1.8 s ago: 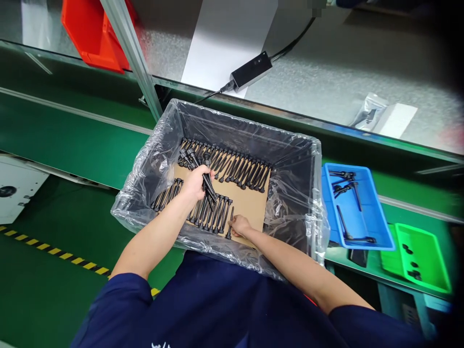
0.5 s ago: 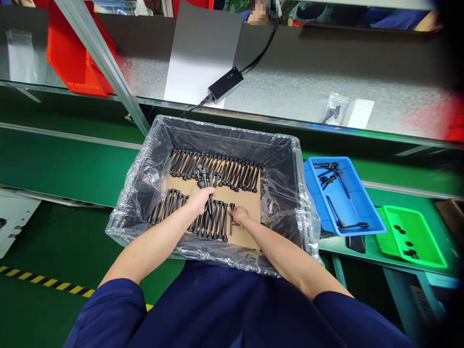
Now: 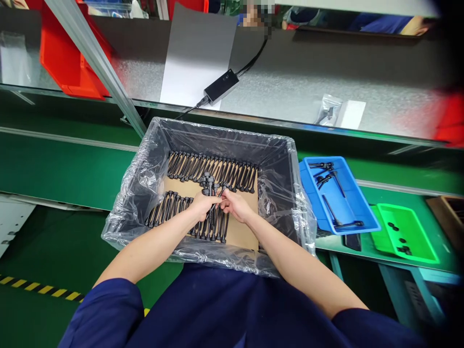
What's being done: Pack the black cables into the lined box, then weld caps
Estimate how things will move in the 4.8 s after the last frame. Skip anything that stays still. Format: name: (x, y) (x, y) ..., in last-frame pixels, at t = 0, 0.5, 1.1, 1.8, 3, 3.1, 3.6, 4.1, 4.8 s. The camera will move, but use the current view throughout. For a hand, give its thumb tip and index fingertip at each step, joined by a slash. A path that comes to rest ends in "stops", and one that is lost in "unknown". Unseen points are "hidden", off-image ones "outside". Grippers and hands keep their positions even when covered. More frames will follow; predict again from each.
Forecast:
bunch of black cables: (210, 195) (209, 198) (202, 190) (197, 185) (205, 189) (206, 189) (208, 190) (212, 198) (212, 196)
black cable: (221, 198) (222, 203) (227, 222) (225, 224) hidden hidden hidden hidden hidden
black cable: hidden hidden hidden (219, 199) (235, 217) (235, 217) (232, 220) (230, 224) hidden
black cable: hidden hidden hidden hidden hidden hidden hidden (238, 199) (236, 228)
left hand: (224, 200)/(220, 199) (222, 200)/(218, 196) (216, 192)/(211, 188) (209, 184)/(205, 180) (216, 196)/(213, 190) (217, 196)/(213, 190) (219, 196)/(214, 190) (223, 205)/(220, 198) (226, 203)/(220, 196)
right hand: (222, 191)/(220, 200) (224, 195)/(225, 199) (230, 232)/(231, 234) (219, 197)/(222, 195) (234, 226)/(233, 227) (234, 227)/(233, 227) (233, 219)/(231, 222) (234, 191)/(236, 196) (241, 230)/(239, 232)

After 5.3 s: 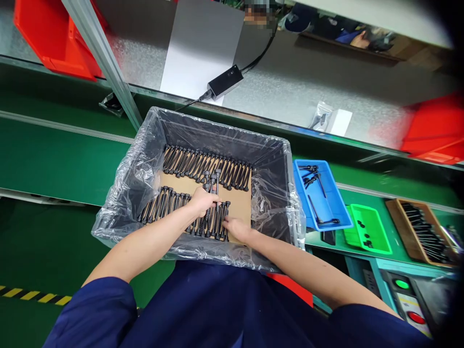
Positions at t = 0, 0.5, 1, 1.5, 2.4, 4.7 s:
bunch of black cables: (211, 190) (211, 193) (215, 198) (214, 198) (213, 195) (221, 197)
black cable: hidden (239, 193) (233, 218) (236, 221) (236, 221) hidden
left hand: (228, 197)/(217, 192) (226, 201)/(219, 194) (229, 203)/(223, 197) (224, 199)/(220, 195) (224, 192)/(222, 190) (231, 199)/(225, 197)

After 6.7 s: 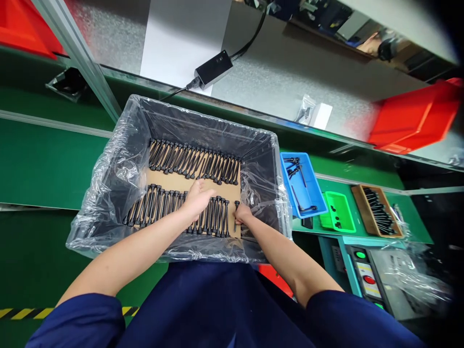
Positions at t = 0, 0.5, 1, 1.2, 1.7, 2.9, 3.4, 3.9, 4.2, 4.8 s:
bunch of black cables: (293, 171) (293, 171) (293, 171) (293, 171) (293, 171) (291, 175) (326, 172) (261, 206) (215, 195) (216, 189)
left hand: (215, 190)/(206, 180) (214, 187)/(208, 181) (207, 186)/(198, 183) (218, 199)/(209, 195) (210, 197)/(206, 196) (202, 196)/(198, 196) (220, 192)/(214, 196) (257, 190)/(265, 195) (227, 187)/(225, 185) (230, 196)/(225, 190)

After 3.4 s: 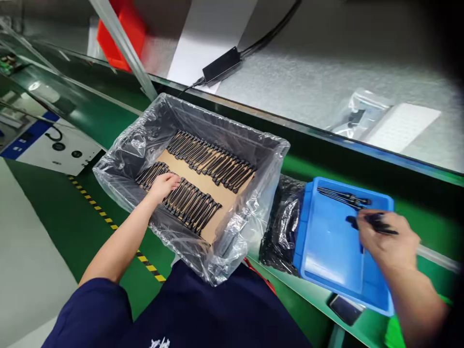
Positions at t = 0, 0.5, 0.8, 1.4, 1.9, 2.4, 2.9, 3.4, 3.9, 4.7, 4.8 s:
bunch of black cables: (372, 223) (193, 195) (172, 174) (181, 173) (177, 170) (175, 167) (180, 167) (182, 171) (183, 173) stops
black cable: hidden hidden hidden hidden hidden hidden hidden (184, 179) (224, 203) (217, 218) (215, 217)
left hand: (181, 176)/(181, 179) (194, 180)/(201, 188) (177, 169)/(181, 169) (180, 179)/(184, 175) (180, 170)/(178, 168) (176, 172)/(171, 169) (179, 172)/(177, 169) (183, 177)/(182, 175) (184, 178)/(183, 175) (182, 180)/(182, 179) (184, 182)/(183, 180)
right hand: (359, 215)/(354, 217) (179, 203)/(181, 204) (178, 184)/(173, 177) (178, 172)/(187, 178) unknown

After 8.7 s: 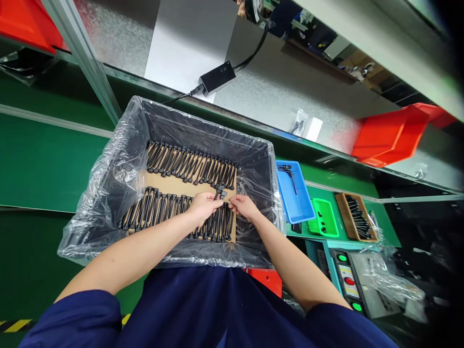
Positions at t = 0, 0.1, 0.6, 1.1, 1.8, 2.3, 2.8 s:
bunch of black cables: (218, 198) (219, 197) (213, 193) (216, 193) (212, 188) (226, 207) (242, 229)
black cable: hidden hidden (231, 212) (234, 224) (241, 221) hidden hidden
left hand: (226, 202)/(222, 200) (226, 201)/(222, 199) (223, 195)/(219, 197) (225, 196)/(224, 198) (222, 189)/(219, 192) unknown
right hand: (229, 201)/(227, 203) (223, 198)/(220, 201) (227, 212)/(226, 209) (234, 231)/(234, 234) (254, 207)/(248, 201) (291, 174)/(288, 169) (288, 168)/(283, 169)

